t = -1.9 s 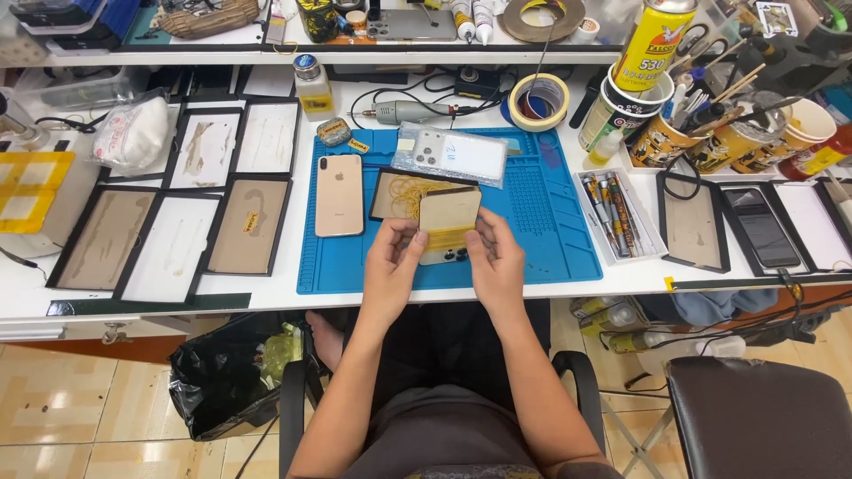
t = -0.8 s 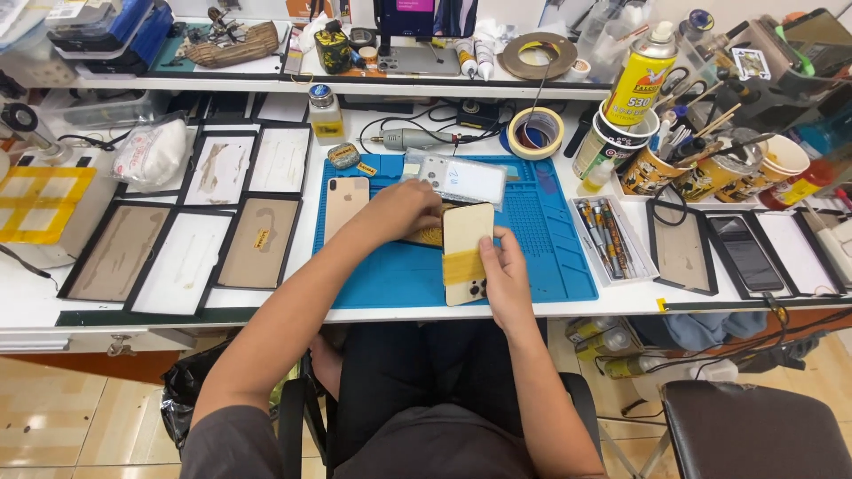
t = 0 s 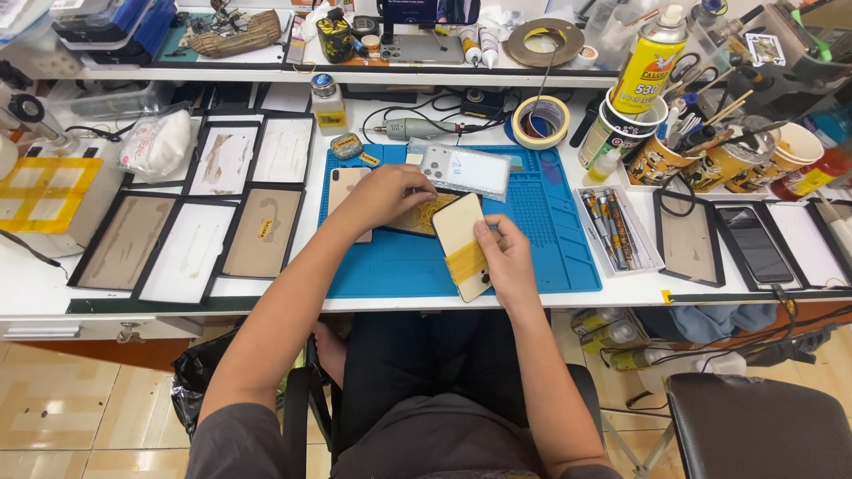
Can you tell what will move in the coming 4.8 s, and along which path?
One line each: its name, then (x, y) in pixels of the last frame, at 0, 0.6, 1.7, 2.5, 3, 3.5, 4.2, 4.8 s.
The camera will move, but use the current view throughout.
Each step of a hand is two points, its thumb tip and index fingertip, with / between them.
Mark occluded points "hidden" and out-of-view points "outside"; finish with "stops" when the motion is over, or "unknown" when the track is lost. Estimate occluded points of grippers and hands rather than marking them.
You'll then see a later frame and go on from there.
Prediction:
gold phone wrapped in rubber bands: (463, 246) (463, 247) (456, 255) (500, 249) (449, 295) (452, 256) (461, 224) (461, 222)
yellow rubber band: hidden hidden (444, 200) (472, 252) (449, 253) (446, 241) (462, 217) (462, 215)
left hand: (430, 197)/(434, 194) (429, 186)/(433, 182) (451, 191)/(458, 191) (457, 249)/(450, 252) (451, 244)/(452, 245) (446, 224)/(448, 221) (457, 213)/(463, 170) (453, 221)/(452, 195)
right hand: (481, 222)/(471, 227) (480, 226)/(470, 225) (469, 234)/(463, 214) (513, 223)/(501, 224) (452, 272)/(442, 258) (465, 227)/(463, 214) (487, 220)/(491, 205) (486, 219)/(486, 212)

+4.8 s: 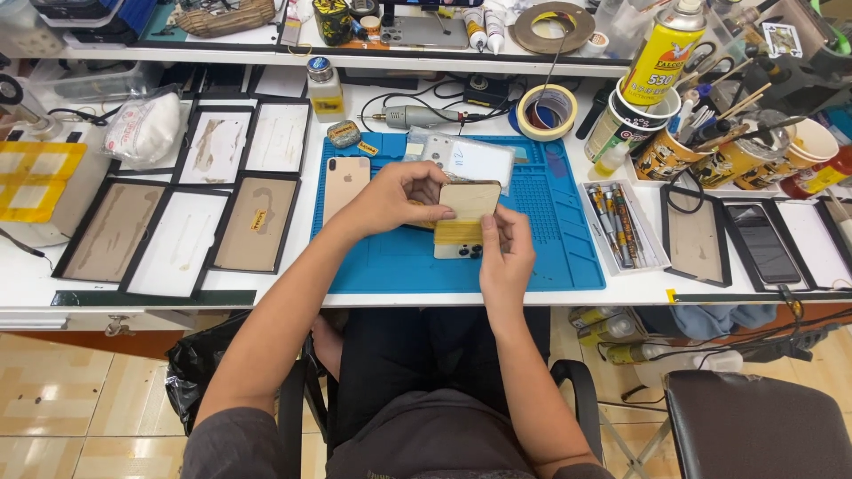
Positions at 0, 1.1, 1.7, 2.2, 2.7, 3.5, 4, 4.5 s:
left hand: (457, 219)/(455, 192) (446, 213)/(445, 191) (443, 224)/(441, 205) (445, 216)/(444, 200) (444, 215)/(448, 192) (439, 215)/(435, 202) (440, 224)/(439, 204) (418, 188)/(415, 181)
right hand: (491, 217)/(491, 209) (481, 221)/(485, 204) (479, 222)/(486, 199) (477, 222)/(483, 207) (476, 222)/(479, 208) (474, 221)/(483, 202) (471, 222)/(477, 207) (478, 226)/(485, 212)

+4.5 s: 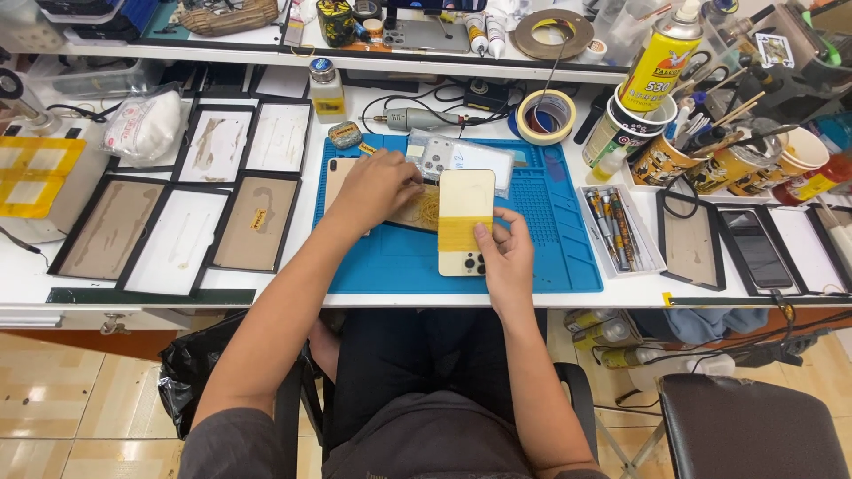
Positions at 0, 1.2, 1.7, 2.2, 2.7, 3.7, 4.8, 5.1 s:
gold phone wrapped in rubber bands: (466, 222) (443, 273) (446, 267) (484, 238) (496, 267) (450, 252) (462, 228) (462, 228)
yellow rubber band: hidden (453, 218) (450, 219) (467, 212) (469, 259) (446, 238) hidden hidden
left hand: (419, 189)/(417, 182) (447, 207)/(454, 201) (446, 209)/(451, 203) (440, 221)/(436, 219) (452, 231)/(430, 244) (450, 219)/(454, 213) (438, 218)/(437, 207) (440, 215)/(438, 207)
right hand: (479, 227)/(485, 213) (456, 250)/(453, 216) (465, 240)/(455, 230) (504, 216)/(496, 207) (500, 236)/(482, 233) (468, 226)/(465, 217) (487, 228)/(492, 210) (482, 230)/(498, 201)

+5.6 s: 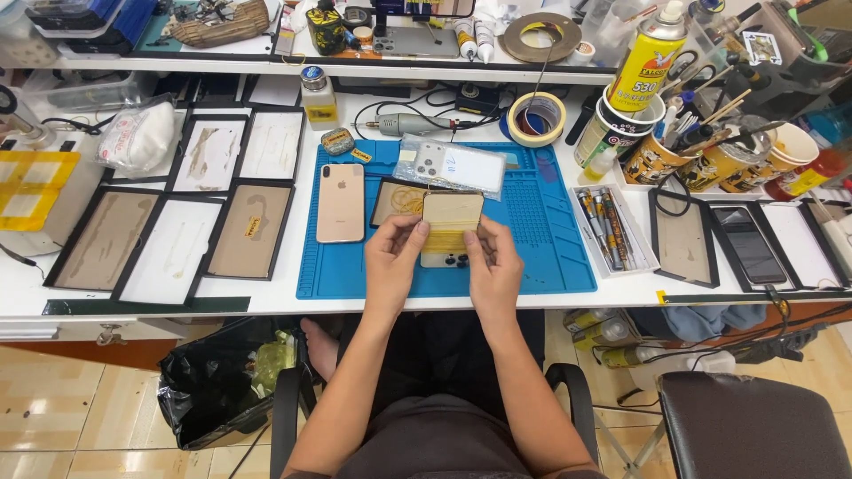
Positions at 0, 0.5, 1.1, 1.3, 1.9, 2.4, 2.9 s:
left hand: (428, 220)/(427, 216) (424, 219)/(426, 212) (428, 221)/(427, 217) (425, 219)/(424, 210) (424, 217)/(426, 218) (436, 228)/(428, 216) (446, 233)/(443, 224)

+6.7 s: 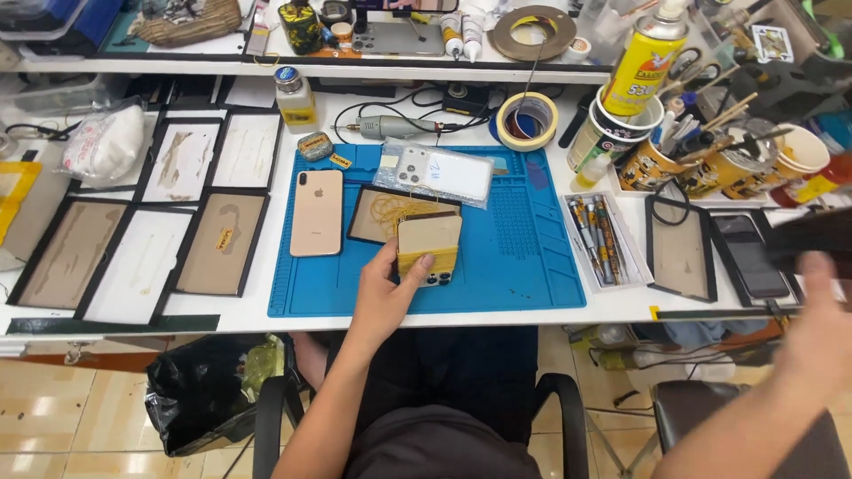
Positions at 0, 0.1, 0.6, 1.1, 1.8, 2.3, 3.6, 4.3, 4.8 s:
dark drinking cup: hidden (745, 261) outside outside outside (603, 452) outside outside outside

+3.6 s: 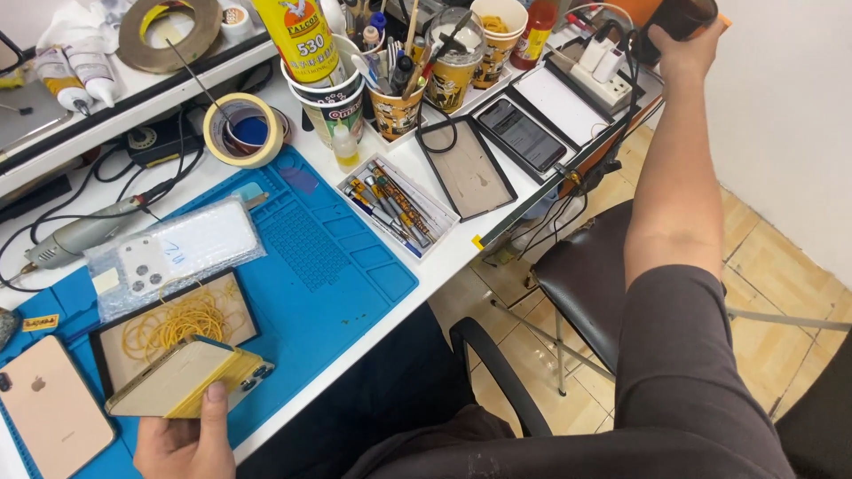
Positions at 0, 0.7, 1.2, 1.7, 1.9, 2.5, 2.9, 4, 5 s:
gold phone wrapped in rubber bands: (190, 379) (190, 377) (191, 373) (179, 373) (152, 398) (189, 393) (229, 365) (230, 350) (235, 353)
left hand: (219, 382)/(176, 364) (218, 377)/(174, 356) (219, 374)/(180, 354) (193, 389)/(165, 352) (164, 413)/(142, 375) (181, 419)/(160, 391) outside (224, 435)/(217, 427) (193, 451)/(209, 452)

